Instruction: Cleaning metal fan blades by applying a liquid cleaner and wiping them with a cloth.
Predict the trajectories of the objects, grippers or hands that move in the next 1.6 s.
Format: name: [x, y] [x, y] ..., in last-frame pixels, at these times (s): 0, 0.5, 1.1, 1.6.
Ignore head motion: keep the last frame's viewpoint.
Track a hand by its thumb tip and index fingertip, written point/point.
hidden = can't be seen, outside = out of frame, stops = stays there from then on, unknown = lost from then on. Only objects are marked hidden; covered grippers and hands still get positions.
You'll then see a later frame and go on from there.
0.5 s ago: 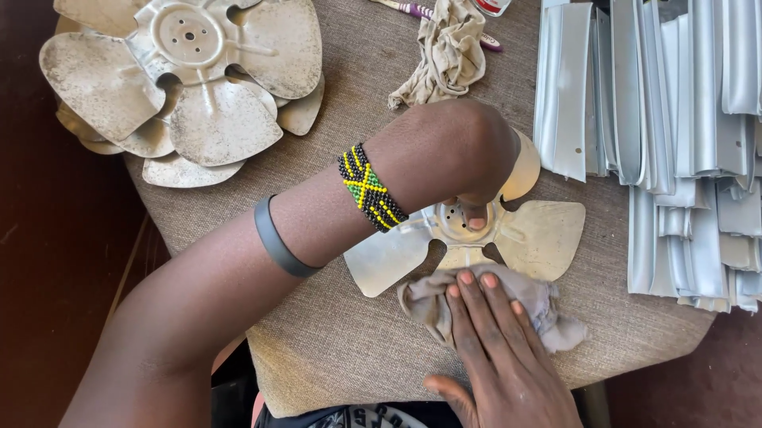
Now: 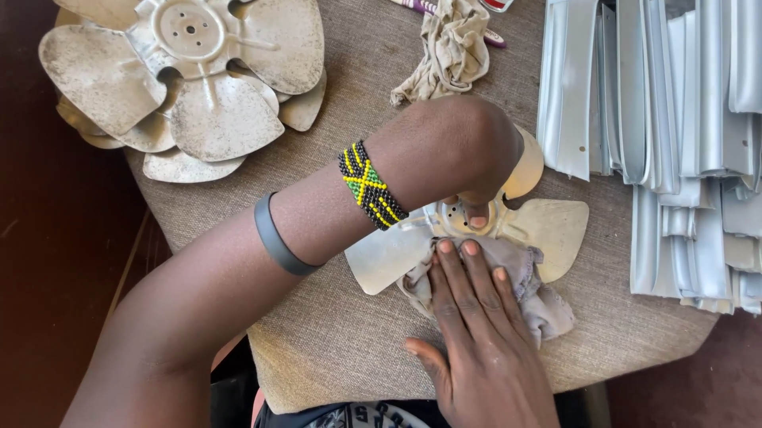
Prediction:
left hand: [481, 226]/[457, 184] [483, 226]/[465, 177] [478, 228]/[469, 172] [480, 227]/[476, 167]
right hand: [407, 348]/[434, 265] [430, 334]/[445, 265] [435, 325]/[448, 258] [440, 336]/[454, 268]

